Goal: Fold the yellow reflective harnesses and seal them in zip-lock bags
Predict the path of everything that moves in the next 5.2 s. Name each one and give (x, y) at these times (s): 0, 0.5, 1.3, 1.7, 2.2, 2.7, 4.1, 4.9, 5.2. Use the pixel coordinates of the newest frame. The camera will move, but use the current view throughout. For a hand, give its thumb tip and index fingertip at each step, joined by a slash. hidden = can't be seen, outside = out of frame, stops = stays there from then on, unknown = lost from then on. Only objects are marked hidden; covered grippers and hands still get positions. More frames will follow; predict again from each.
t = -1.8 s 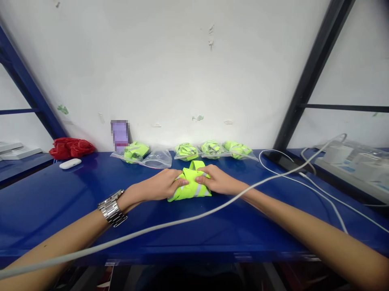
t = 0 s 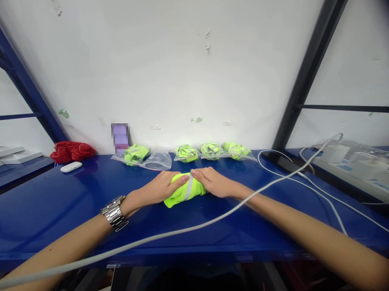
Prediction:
yellow reflective harness: (185, 189) (185, 184) (188, 179) (187, 176) (189, 173) (190, 175) (193, 177) (194, 168) (196, 167)
left hand: (188, 176)/(176, 187) (186, 171)/(185, 175) (189, 190)/(188, 172) (191, 188)/(192, 163) (185, 183)/(191, 162) (174, 182)/(192, 166) (184, 198)/(196, 166) (152, 163)/(154, 162) (149, 160)/(152, 160)
right hand: (190, 172)/(199, 185) (187, 170)/(186, 172) (188, 196)/(184, 168) (194, 181)/(186, 168) (188, 188)/(186, 159) (194, 190)/(191, 167) (194, 181)/(200, 165) (198, 171)/(206, 160) (198, 170)/(206, 160)

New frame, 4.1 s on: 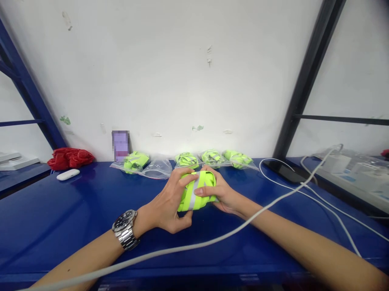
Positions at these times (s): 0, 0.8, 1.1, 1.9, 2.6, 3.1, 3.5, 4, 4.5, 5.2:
yellow reflective harness: (196, 190) (197, 180) (199, 179) (200, 181) (197, 189) (201, 186) (204, 190) (203, 194) (201, 191) (183, 193)
clear zip-lock bag: (157, 168) (160, 168) (160, 165) (159, 175) (158, 193) (165, 190) (167, 198) (173, 194) (173, 191) (178, 193)
left hand: (186, 212)/(199, 178) (153, 172)/(155, 171) (149, 169)/(152, 169) (182, 202)/(184, 187) (189, 210)/(190, 180) (198, 207)/(201, 170) (193, 205)/(199, 165) (198, 205)/(209, 166) (192, 199)/(202, 166) (205, 201)/(212, 167)
right hand: (198, 194)/(203, 177) (202, 184)/(209, 171) (201, 182)/(209, 171) (200, 180)/(205, 170) (197, 188)/(203, 179) (195, 187)/(203, 177) (199, 184)/(202, 177) (197, 183)/(202, 183) (205, 199)/(199, 191) (198, 193)/(202, 195)

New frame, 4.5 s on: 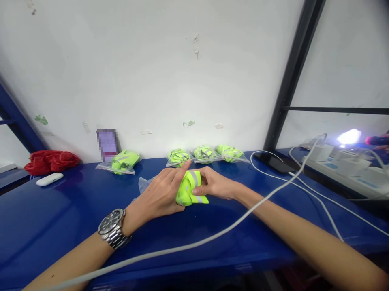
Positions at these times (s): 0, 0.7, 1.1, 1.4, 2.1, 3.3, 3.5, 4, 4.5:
yellow reflective harness: (188, 188) (169, 191) (166, 191) (165, 188) (172, 183) (172, 193) (168, 193) (168, 192) (181, 195)
clear zip-lock bag: (159, 190) (164, 191) (166, 192) (166, 190) (173, 183) (176, 197) (174, 198) (174, 196) (183, 196)
left hand: (181, 197)/(188, 163) (193, 198)/(197, 162) (194, 196)/(198, 164) (197, 197)/(202, 169) (180, 192)/(183, 166) (190, 206)/(195, 183) (194, 210)/(198, 191) (200, 208)/(197, 195) (191, 206)/(193, 179)
right hand: (192, 196)/(186, 188) (186, 190)/(190, 192) (186, 190)/(188, 195) unknown

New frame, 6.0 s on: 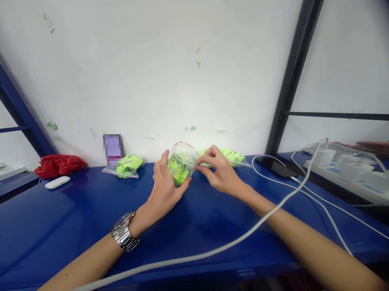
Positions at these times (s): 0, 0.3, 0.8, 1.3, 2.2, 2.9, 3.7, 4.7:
yellow reflective harness: (180, 169) (186, 182) (193, 182) (191, 174) (192, 173) (189, 178) (191, 180) (192, 181)
clear zip-lock bag: (181, 164) (187, 177) (193, 176) (191, 169) (192, 169) (189, 174) (191, 176) (192, 177)
left hand: (191, 179)/(169, 150) (181, 164)/(176, 143) (186, 149)/(181, 159) (180, 150)/(176, 149) (176, 151)/(174, 153) (169, 153)/(172, 147) (169, 155)/(172, 149) (172, 157)/(174, 158)
right hand: (198, 167)/(195, 166) (209, 155)/(200, 157) (213, 150)/(206, 154) (208, 158)/(210, 154) (206, 153)/(208, 155) (206, 154)/(204, 152) (208, 156)/(210, 158) (206, 158)/(204, 159)

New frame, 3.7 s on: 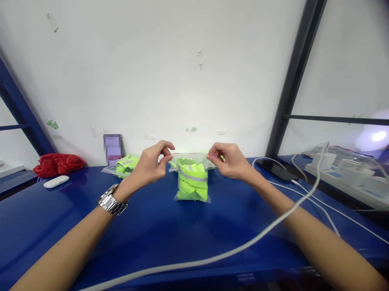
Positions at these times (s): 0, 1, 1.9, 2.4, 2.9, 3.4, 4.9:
yellow reflective harness: (193, 182) (193, 183) (194, 185) (192, 185) (193, 186) (194, 188) (193, 190)
clear zip-lock bag: (193, 178) (193, 179) (193, 181) (192, 182) (193, 182) (194, 184) (193, 187)
left hand: (171, 156)/(173, 150) (174, 158)/(176, 160) (179, 163)/(181, 163) (178, 161)/(179, 164) (178, 164)/(179, 166) (184, 168)/(185, 169) (185, 172)/(185, 175)
right hand: (210, 158)/(212, 160) (208, 159)/(206, 161) (207, 163)/(207, 165) (203, 163)/(202, 165) (205, 165)/(204, 167) (200, 169)/(199, 170) (194, 172)/(194, 175)

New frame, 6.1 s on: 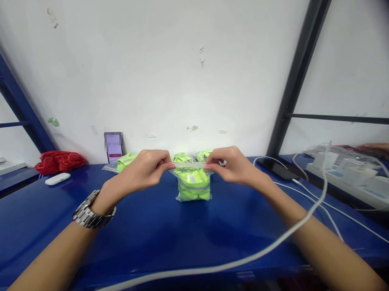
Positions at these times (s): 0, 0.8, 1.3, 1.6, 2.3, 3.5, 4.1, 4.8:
yellow reflective harness: (194, 185) (185, 185) (149, 174) (151, 167) (152, 162) stops
clear zip-lock bag: (194, 182) (186, 181) (150, 174) (151, 168) (152, 163) stops
zip-lock bag packed with yellow harness: (182, 159) (182, 159) (182, 159) (182, 159) (186, 161) (189, 172) (189, 174) (190, 179)
left hand: (174, 164)/(168, 170) (179, 185)/(177, 170) (144, 188)/(149, 179) (150, 179)/(151, 169) (184, 167)/(188, 168) (188, 184)/(186, 186) (171, 166)/(168, 169) (176, 170)/(172, 178)
right hand: (207, 167)/(209, 170) (204, 165)/(200, 165) (201, 175)/(199, 180) (199, 179)/(199, 185) (200, 193)/(202, 196) (192, 180)/(191, 187) (200, 180)/(208, 189) (205, 173)/(204, 186)

